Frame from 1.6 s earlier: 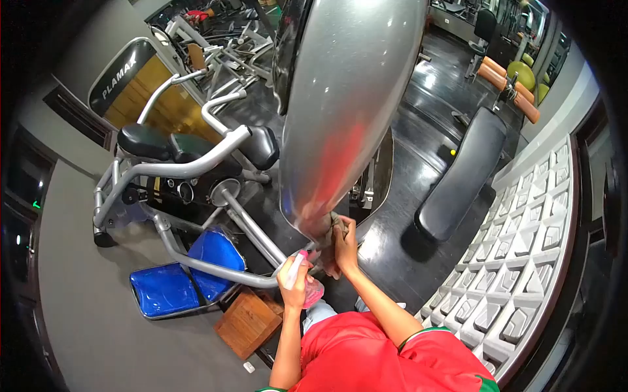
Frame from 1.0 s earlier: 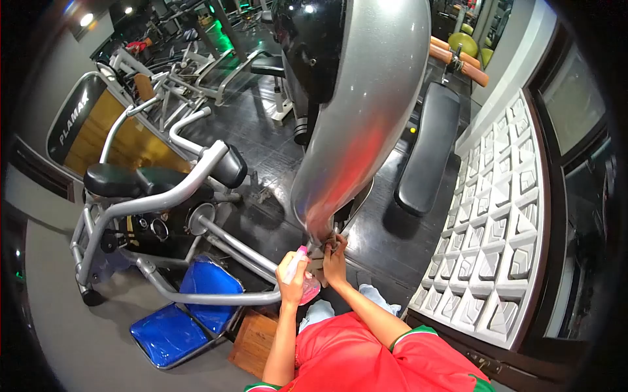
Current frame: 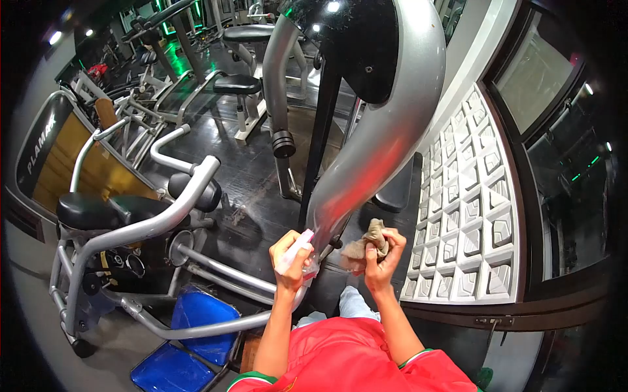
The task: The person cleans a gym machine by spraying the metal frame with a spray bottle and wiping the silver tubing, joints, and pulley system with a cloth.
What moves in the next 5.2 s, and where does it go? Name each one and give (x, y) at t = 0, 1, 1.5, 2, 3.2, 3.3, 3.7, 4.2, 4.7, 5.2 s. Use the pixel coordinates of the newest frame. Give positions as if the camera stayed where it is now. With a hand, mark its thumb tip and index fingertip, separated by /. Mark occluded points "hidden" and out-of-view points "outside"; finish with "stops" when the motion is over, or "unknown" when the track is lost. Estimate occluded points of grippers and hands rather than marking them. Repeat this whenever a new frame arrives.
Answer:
pink spray bottle: (302, 257) (277, 282) (266, 296) (260, 296) (253, 292) (259, 291) (278, 287) (291, 285) (283, 289) (283, 283)
beige cleaning cloth: (364, 246) (330, 173) (321, 197) (312, 221) (297, 260) (296, 260) (325, 249) (322, 251) (309, 252) (307, 254)
left hand: (306, 244)/(309, 249) (273, 263)/(279, 264) (253, 278)/(262, 278) (250, 279)/(257, 278) (244, 275)/(252, 276) (252, 274)/(258, 275) (268, 267)/(275, 269) (285, 267)/(291, 271) (274, 272)/(280, 274) (278, 264)/(283, 269)
right hand: (368, 246)/(383, 231) (342, 189)/(336, 173) (299, 216)/(298, 212) (293, 235)/(297, 232) (306, 265)/(302, 259) (312, 271)/(300, 264) (328, 256)/(329, 246) (338, 241)/(343, 238) (330, 249)/(335, 248) (327, 249)/(328, 250)

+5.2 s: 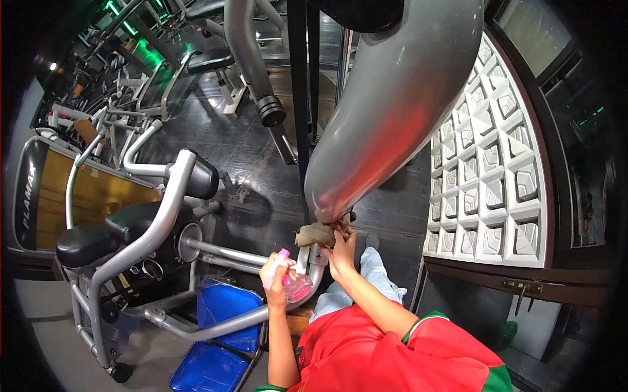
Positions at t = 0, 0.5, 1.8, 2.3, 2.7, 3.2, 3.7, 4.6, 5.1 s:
pink spray bottle: (292, 280) (284, 284) (262, 291) (284, 292) (314, 268) (317, 282) (315, 294) stops
beige cleaning cloth: (317, 235) (312, 231) (298, 214) (318, 233) (355, 257) (349, 259) (331, 271) (333, 251) (339, 261)
left hand: (282, 261)/(290, 263) (274, 266)/(283, 268) (251, 275)/(258, 274) (283, 272)/(287, 272) (321, 256)/(320, 263) (320, 264)/(319, 269) (310, 277)/(313, 278) stops
right hand: (338, 226)/(340, 227) (324, 229)/(320, 226) (311, 219)/(306, 215) (330, 230)/(324, 228) (359, 243)/(354, 245) (349, 245)/(351, 237) (329, 256)/(333, 250) (337, 232)/(337, 232) (338, 243)/(335, 244)

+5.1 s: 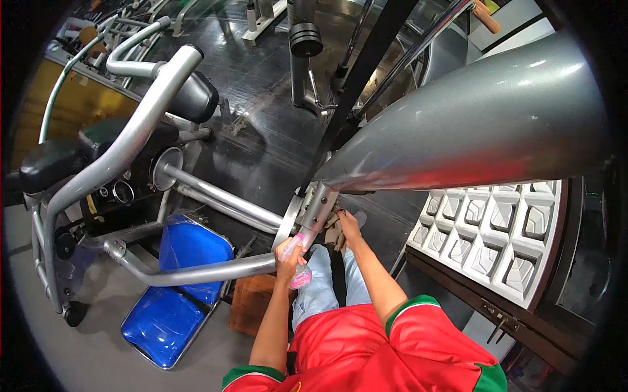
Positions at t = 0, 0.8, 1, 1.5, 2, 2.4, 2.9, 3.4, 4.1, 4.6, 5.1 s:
beige cleaning cloth: (334, 230) (322, 245) (322, 247) (323, 242) (315, 212) (320, 189) (337, 196) (317, 197) (321, 213) (307, 220) (307, 234)
right hand: (339, 209)/(334, 210) (329, 226)/(325, 224) (328, 227)/(324, 226) (326, 227)/(332, 221) (318, 217)/(320, 205) (299, 197)/(300, 191) (309, 202)/(312, 197) (310, 184)/(312, 179) (308, 200)/(312, 196) (295, 210)/(297, 204) (303, 241)/(304, 229)

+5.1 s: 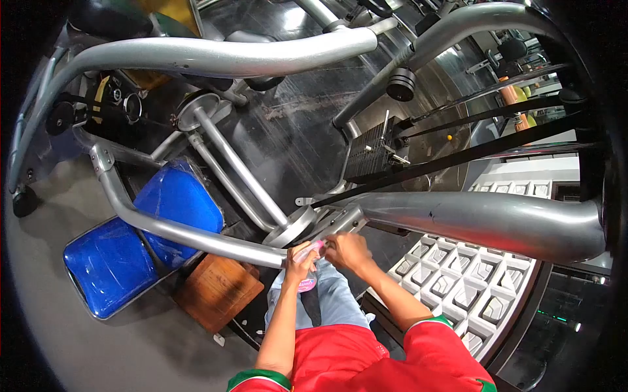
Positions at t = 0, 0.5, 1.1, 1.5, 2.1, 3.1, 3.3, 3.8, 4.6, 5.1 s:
pink spray bottle: (307, 268) (286, 278) (276, 278) (275, 279) (277, 283) (279, 284) (278, 285) (278, 285) (274, 286) (243, 280)
beige cleaning cloth: (331, 246) (319, 247) (310, 251) (307, 252) (312, 275) (313, 266) (303, 273) (310, 265) (286, 277) (286, 274)
left hand: (316, 251)/(316, 255) (286, 245)/(292, 253) (282, 246)/(286, 255) (282, 244)/(285, 257) (283, 245)/(286, 258) (283, 246)/(286, 251) (282, 244)/(284, 253) (282, 244)/(284, 252) (285, 245)/(286, 249) (261, 247)/(263, 253)
right hand: (326, 251)/(329, 241) (316, 249)/(321, 242) (301, 246)/(306, 236) (304, 246)/(308, 238) (309, 276)/(312, 263) (332, 252)/(329, 245) (323, 261)/(321, 257) (326, 252)/(321, 245) (303, 269)/(297, 264) (308, 267)/(299, 259)

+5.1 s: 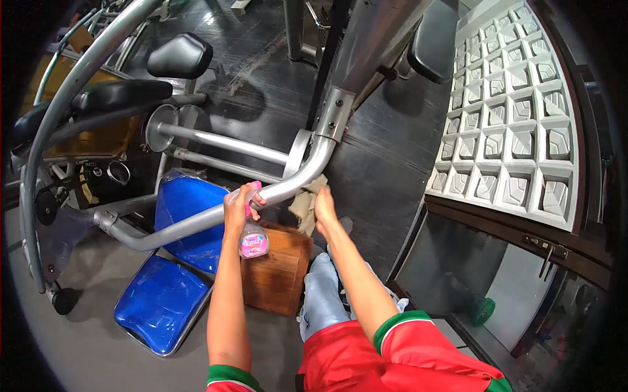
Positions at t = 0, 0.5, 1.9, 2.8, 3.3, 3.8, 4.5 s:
pink spray bottle: (252, 231) (255, 230) (252, 224) (246, 217) (244, 219) (244, 225) (224, 253)
beige cleaning cloth: (306, 204) (296, 215) (311, 171) (299, 167) (273, 179) (268, 182) (266, 189)
left hand: (249, 183)/(260, 190) (247, 183)/(258, 194) (244, 184)/(260, 194) (241, 181)/(256, 196) (240, 181)/(255, 197) (243, 186)/(256, 202) (220, 228)/(234, 241)
right hand: (323, 182)/(311, 180) (311, 189)/(301, 190) (307, 173)/(309, 162) (291, 170)/(298, 159) (257, 184)/(265, 180) (253, 189)/(259, 180) (265, 196)/(267, 181)

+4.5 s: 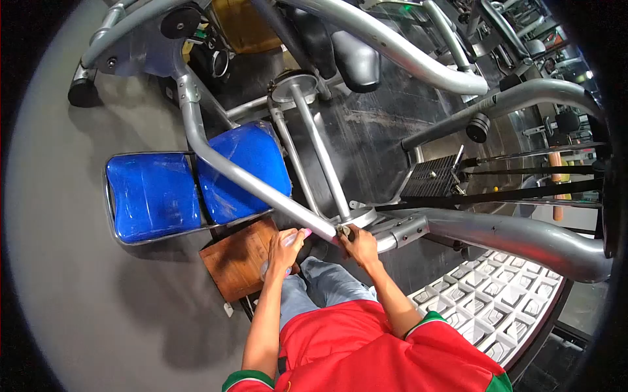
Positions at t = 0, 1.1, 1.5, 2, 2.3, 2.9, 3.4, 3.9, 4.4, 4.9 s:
pink spray bottle: (286, 245) (273, 292) (258, 300) (246, 313) (243, 314) (243, 292) (263, 222) (263, 212) stops
beige cleaning cloth: (343, 233) (330, 241) (312, 232) (327, 226) (328, 228) (304, 230) (296, 201) (305, 203) (313, 209) (313, 211)
left hand: (305, 230)/(299, 244) (272, 259)/(281, 262) (256, 272)/(266, 276) (240, 287)/(250, 290) (235, 290)/(245, 290) (245, 272)/(247, 271) (271, 211)/(269, 216) (283, 185)/(286, 194) (278, 177)/(283, 191) (275, 176)/(282, 189)
right hand: (340, 237)/(347, 229) (334, 250)/(329, 239) (313, 239)/(313, 235) (307, 237)/(310, 233) (310, 238)/(312, 234) (305, 234)/(300, 228) (295, 204)/(299, 196) (297, 197)/(305, 195) (301, 201)/(308, 202) (302, 199)/(310, 203)

